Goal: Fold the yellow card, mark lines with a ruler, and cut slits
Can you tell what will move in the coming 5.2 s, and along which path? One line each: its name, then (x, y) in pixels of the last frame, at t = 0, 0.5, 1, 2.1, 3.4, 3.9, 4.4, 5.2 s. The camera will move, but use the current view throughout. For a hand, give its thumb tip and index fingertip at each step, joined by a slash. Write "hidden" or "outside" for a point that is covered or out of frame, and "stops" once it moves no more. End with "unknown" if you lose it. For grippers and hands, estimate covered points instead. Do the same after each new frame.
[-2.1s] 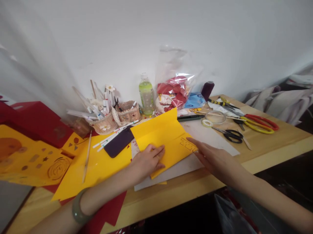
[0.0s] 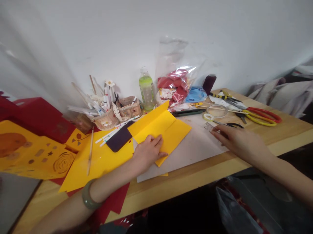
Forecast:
folded yellow card: (160, 132) (160, 133) (160, 132) (161, 132) (160, 137) (161, 138) (164, 138) (188, 155)
clear plastic stencil ruler: (215, 135) (189, 145) (176, 158) (185, 153) (196, 129) (218, 121) (205, 102) hidden
left hand: (166, 155)/(162, 141) (158, 148)/(163, 140) (159, 149)/(163, 141) (159, 149)/(163, 141) (161, 165)/(162, 143) (164, 161)/(164, 149) (172, 162)/(166, 142) (159, 174)/(164, 178)
right hand: (211, 133)/(212, 131) (186, 145)/(180, 145) (177, 164)/(171, 165) (185, 158)/(177, 147) (192, 128)/(201, 132) (205, 102)/(206, 105) (198, 101)/(198, 95) (206, 164)/(190, 152)

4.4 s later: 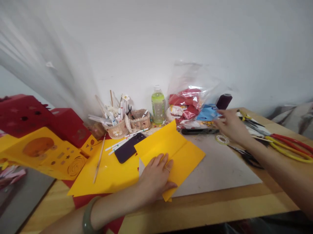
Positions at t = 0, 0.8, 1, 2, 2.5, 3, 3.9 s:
folded yellow card: (170, 156) (195, 183) (189, 184) (183, 184) (176, 183) (163, 188) (178, 180)
left hand: (177, 185)/(172, 161) (161, 199)/(166, 204) (154, 206)/(164, 200) (142, 212)/(137, 186) (163, 216)/(157, 193) (185, 208)/(176, 191) (161, 218)/(163, 189)
right hand: (210, 122)/(210, 115) (215, 198)/(197, 179) (208, 212)/(190, 181) (214, 196)/(214, 175) (206, 203)/(203, 178) (189, 225)/(175, 204) (212, 199)/(196, 178)

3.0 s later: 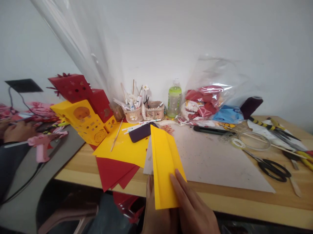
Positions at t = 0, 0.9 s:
folded yellow card: (166, 166) (181, 165)
left hand: (183, 189)/(177, 173) (161, 190)/(166, 166)
right hand: (184, 199)/(175, 176) (211, 189)/(199, 168)

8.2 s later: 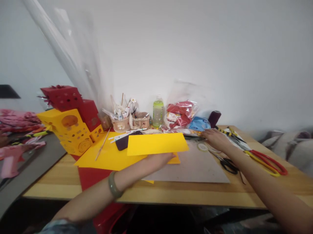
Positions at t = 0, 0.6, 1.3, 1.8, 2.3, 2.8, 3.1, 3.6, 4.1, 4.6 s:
folded yellow card: (159, 146) (157, 137) (158, 143) (161, 143) (161, 145) (161, 147) stops
clear plastic stencil ruler: hidden (178, 147) (168, 156) (169, 152) (162, 160) (163, 160) (164, 161) (166, 158) (166, 161) (161, 166)
left hand: (176, 156)/(176, 149) (146, 148)/(153, 147) (156, 147)/(161, 144) (152, 157)/(160, 144) unknown

